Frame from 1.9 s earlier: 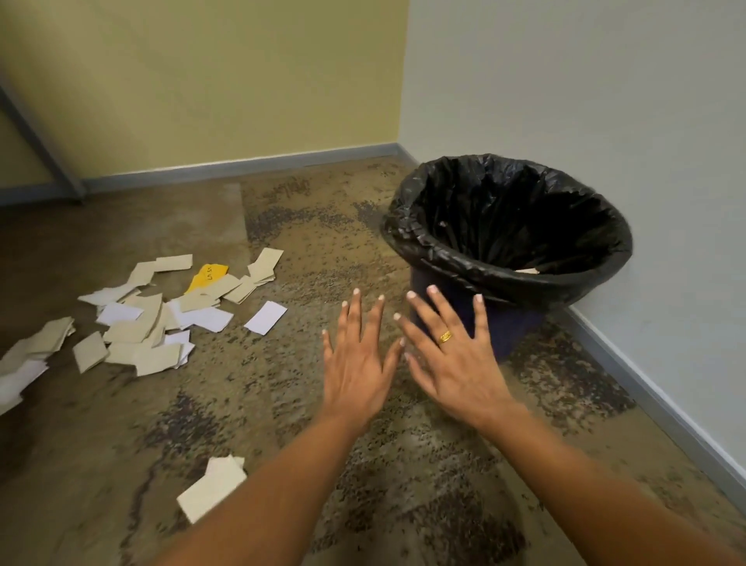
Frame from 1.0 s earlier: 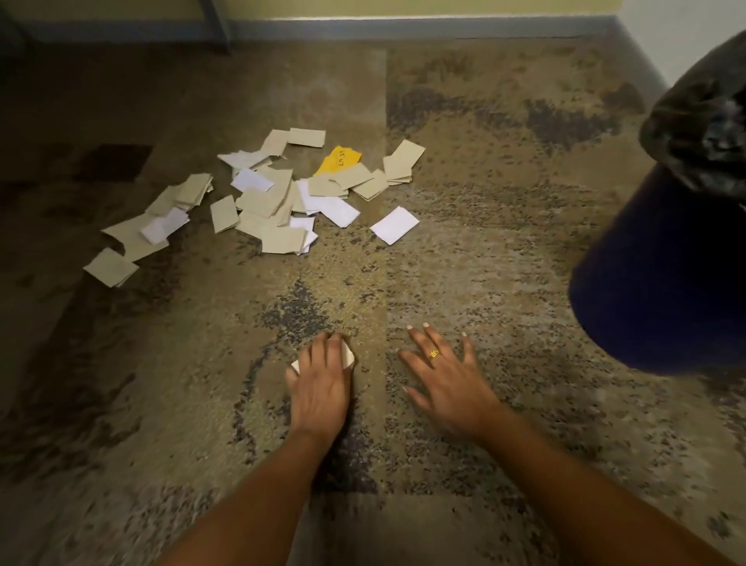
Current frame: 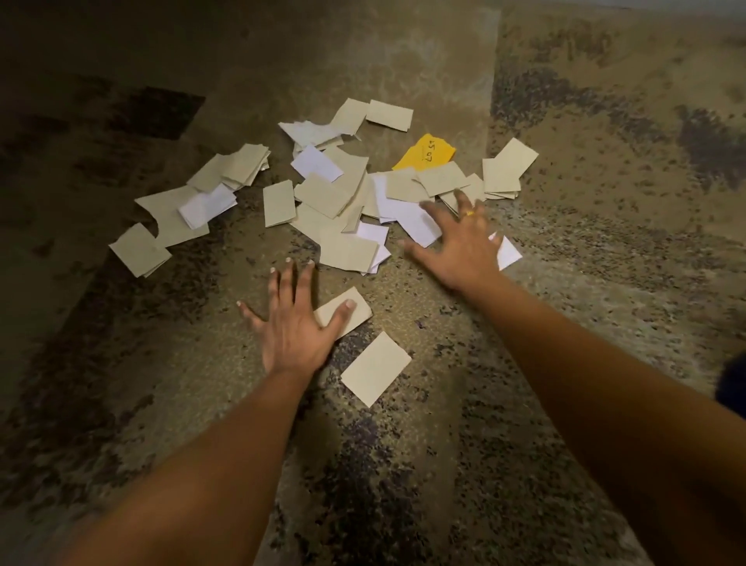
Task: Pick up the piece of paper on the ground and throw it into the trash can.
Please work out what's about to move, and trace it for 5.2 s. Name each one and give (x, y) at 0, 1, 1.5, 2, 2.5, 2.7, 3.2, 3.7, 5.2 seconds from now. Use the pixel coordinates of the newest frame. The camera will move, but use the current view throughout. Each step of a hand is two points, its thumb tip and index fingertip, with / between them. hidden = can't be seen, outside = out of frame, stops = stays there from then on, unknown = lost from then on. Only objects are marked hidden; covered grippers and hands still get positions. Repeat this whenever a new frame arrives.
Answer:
large torn beige paper: (170, 216) (170, 216) (170, 216) (160, 203) (199, 209) (267, 222) stops
white paper slip: (207, 205) (207, 205) (207, 205) (207, 205) (239, 215) (298, 248) (307, 244) stops
white paper slip: (316, 165) (316, 165) (316, 165) (316, 165) (316, 165) (316, 165) (316, 165) (316, 165) (325, 189)
folded beige paper: (245, 165) (245, 165) (245, 165) (245, 165) (245, 165) (245, 165) (251, 161) (281, 188) (293, 219)
left hand: (352, 296)/(308, 259) (347, 297)/(314, 259) (319, 291)/(310, 259) (219, 223)/(185, 194) (240, 232)/(217, 203) (301, 268)/(288, 227) (274, 190)/(249, 161) (293, 218)/(278, 185) (303, 238)/(286, 212)
right hand: (402, 238)/(424, 199) (367, 345)/(358, 309) (320, 289)/(323, 248) (318, 289)/(322, 249) (315, 288)/(321, 252) (320, 283)/(333, 262) (356, 263)/(359, 245) (355, 258)/(357, 239) (307, 196)/(305, 175)

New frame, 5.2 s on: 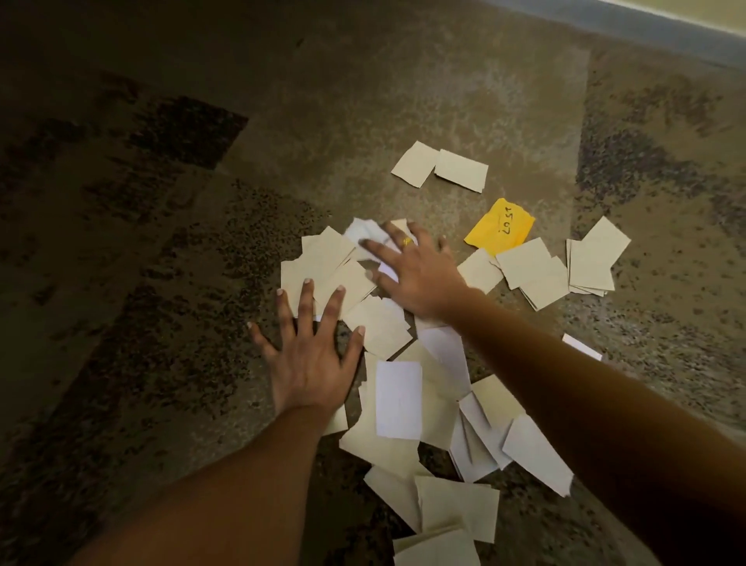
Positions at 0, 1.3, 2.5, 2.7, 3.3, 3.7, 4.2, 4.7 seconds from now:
yellow paper with writing: (501, 226) (501, 226) (501, 226) (501, 226) (451, 325) (491, 483) outside outside
large torn beige paper: (373, 438) (373, 438) (373, 438) (373, 438) (373, 438) (373, 438) outside outside
white paper slip: (399, 399) (399, 399) (399, 399) (399, 399) (399, 399) (399, 399) outside outside
white paper slip: (390, 266) (448, 449) (448, 449) (448, 449) (448, 449) (442, 505) outside outside
beige paper slip: (597, 254) (597, 254) (588, 242) (587, 240) (478, 273) (462, 376) hidden hidden
beige paper slip: (436, 549) (436, 549) (436, 549) (436, 549) (436, 549) (436, 549) outside hidden
folded beige paper: (326, 251) (326, 251) (326, 251) (326, 251) (326, 251) (326, 251) (444, 397) (496, 448)
left hand: (359, 327)/(337, 282) (359, 327)/(335, 287) (369, 332)/(337, 284) (367, 331)/(338, 284) (369, 329)/(339, 282) (381, 358)/(357, 297) (408, 468)/(408, 425) outside/(477, 551)
right hand: (365, 267)/(362, 236) (409, 185)/(401, 170) (592, 228)/(613, 226) (562, 236)/(607, 223) (450, 316)/(451, 278) (448, 470)/(443, 385) outside/(602, 494) outside

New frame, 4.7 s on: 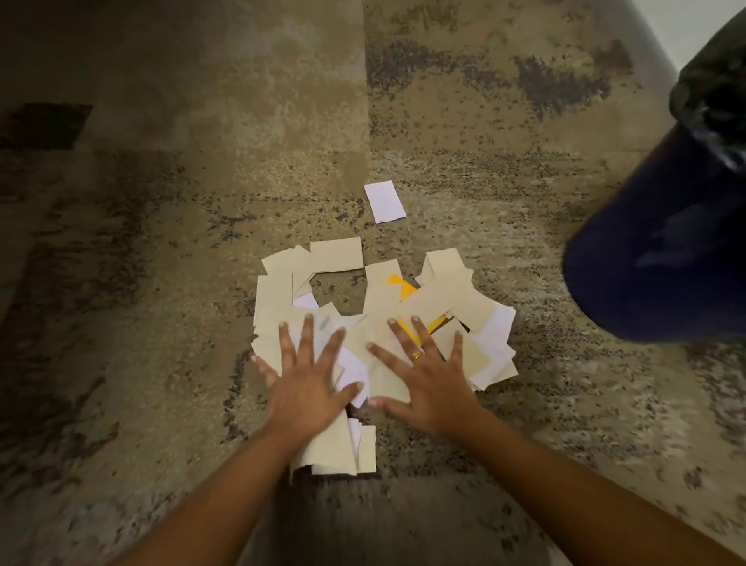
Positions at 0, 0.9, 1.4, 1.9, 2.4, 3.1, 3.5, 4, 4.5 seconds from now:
yellow paper with writing: (410, 309) (413, 334) stops
large torn beige paper: (326, 449) (422, 462) stops
white paper slip: (353, 434) (352, 451) (352, 451) (352, 451) (352, 451) (352, 451) (352, 451) (352, 451) (345, 439)
white paper slip: (350, 373) (379, 369) (377, 350) (414, 289) outside outside hidden hidden hidden
left hand: (366, 378)/(340, 322) (392, 391)/(372, 332) (368, 355)/(368, 332) (402, 298)/(398, 271) outside outside outside (410, 343)/(390, 303) (329, 370)/(303, 331)
right hand: (369, 396)/(371, 343) (402, 389)/(429, 322) (412, 379)/(421, 336) (483, 334)/(504, 289) outside outside outside (482, 385)/(472, 355) (367, 484)/(355, 442)

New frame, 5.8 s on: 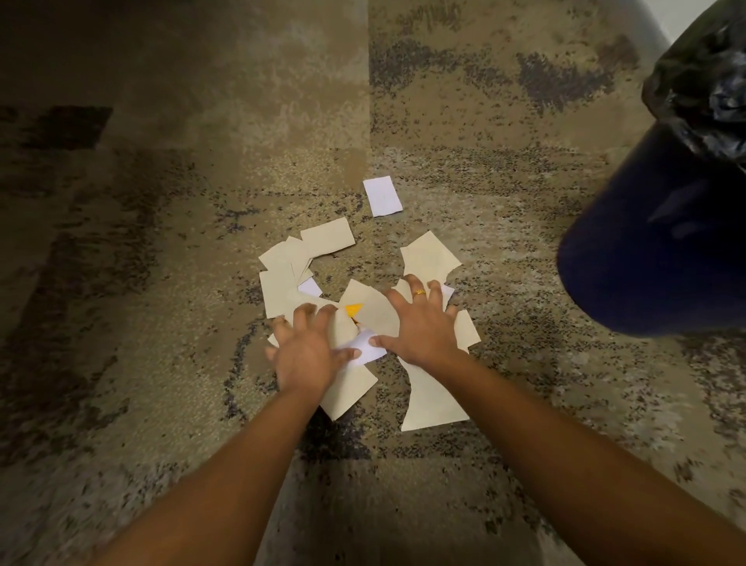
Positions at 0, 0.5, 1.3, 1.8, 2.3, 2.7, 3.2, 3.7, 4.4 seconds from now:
yellow paper with writing: (353, 309) (361, 313) (498, 271) hidden outside outside hidden hidden hidden
white paper slip: (366, 347) (363, 347) (430, 272) outside hidden hidden hidden hidden hidden
left hand: (357, 346)/(329, 303) (349, 340)/(333, 301) (402, 260)/(393, 215) outside outside outside (495, 295)/(468, 241) (387, 393)/(365, 324) (381, 334)/(337, 270)
right hand: (371, 336)/(383, 286) (400, 322)/(384, 308) (522, 290)/(483, 261) outside outside outside (570, 289)/(569, 258) (418, 438)/(390, 373) (403, 270)/(417, 240)

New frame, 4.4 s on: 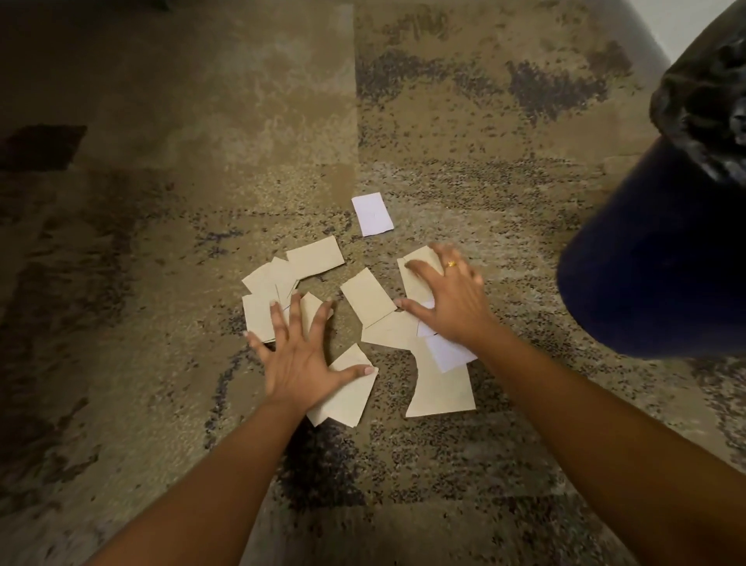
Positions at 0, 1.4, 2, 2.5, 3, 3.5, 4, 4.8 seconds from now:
large torn beige paper: (441, 385) (477, 462) (458, 442) (458, 442) (475, 445) (498, 434) stops
left hand: (374, 366)/(325, 295) (373, 405)/(343, 351) (356, 384)/(343, 339) (342, 361)/(325, 320) (342, 360)/(323, 320) (354, 368)/(340, 325) (394, 329)/(390, 277) outside
right hand: (395, 295)/(409, 260) (437, 440)/(406, 366) (413, 405)/(400, 378) (363, 353)/(372, 298) (397, 396)/(404, 332) (404, 401)/(413, 345) (469, 351)/(483, 311) outside

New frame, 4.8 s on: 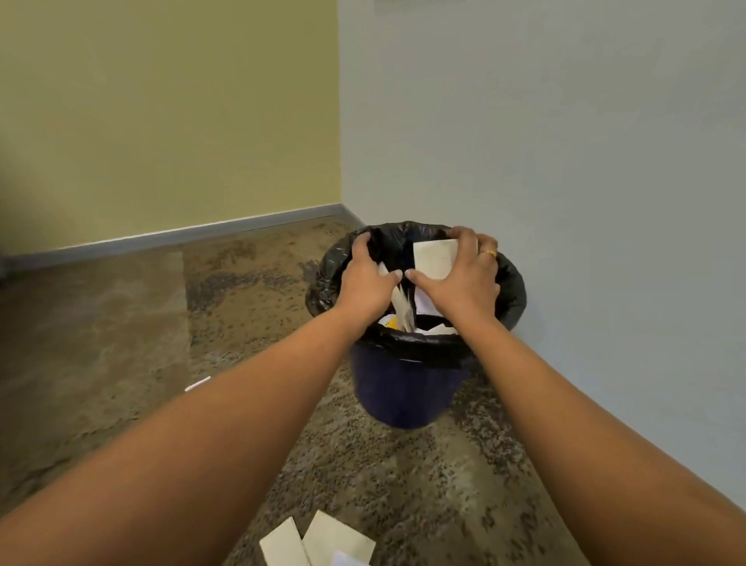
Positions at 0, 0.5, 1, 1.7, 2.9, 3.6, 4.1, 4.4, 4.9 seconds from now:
white paper slip: (198, 384) (198, 384) (198, 384) (198, 384) (197, 396) (199, 395) (173, 398) (209, 471) (219, 479)
large torn beige paper: (336, 539) (336, 539) (336, 539) (296, 552) (263, 518) stops
left hand: (400, 267)/(368, 230) (382, 312)/(368, 281) (278, 524)/(258, 485) (192, 535)/(165, 506) (151, 523)/(131, 511) (149, 528)/(137, 514) (148, 527)/(138, 515) (147, 529)/(139, 513) (187, 537)/(157, 508)
right hand: (408, 269)/(449, 232) (388, 307)/(391, 285) outside/(304, 540) (255, 561)/(244, 529) (210, 406)/(207, 401) (213, 398)/(222, 398) (190, 401)/(193, 397) (226, 460)/(231, 454) (193, 547)/(200, 485)

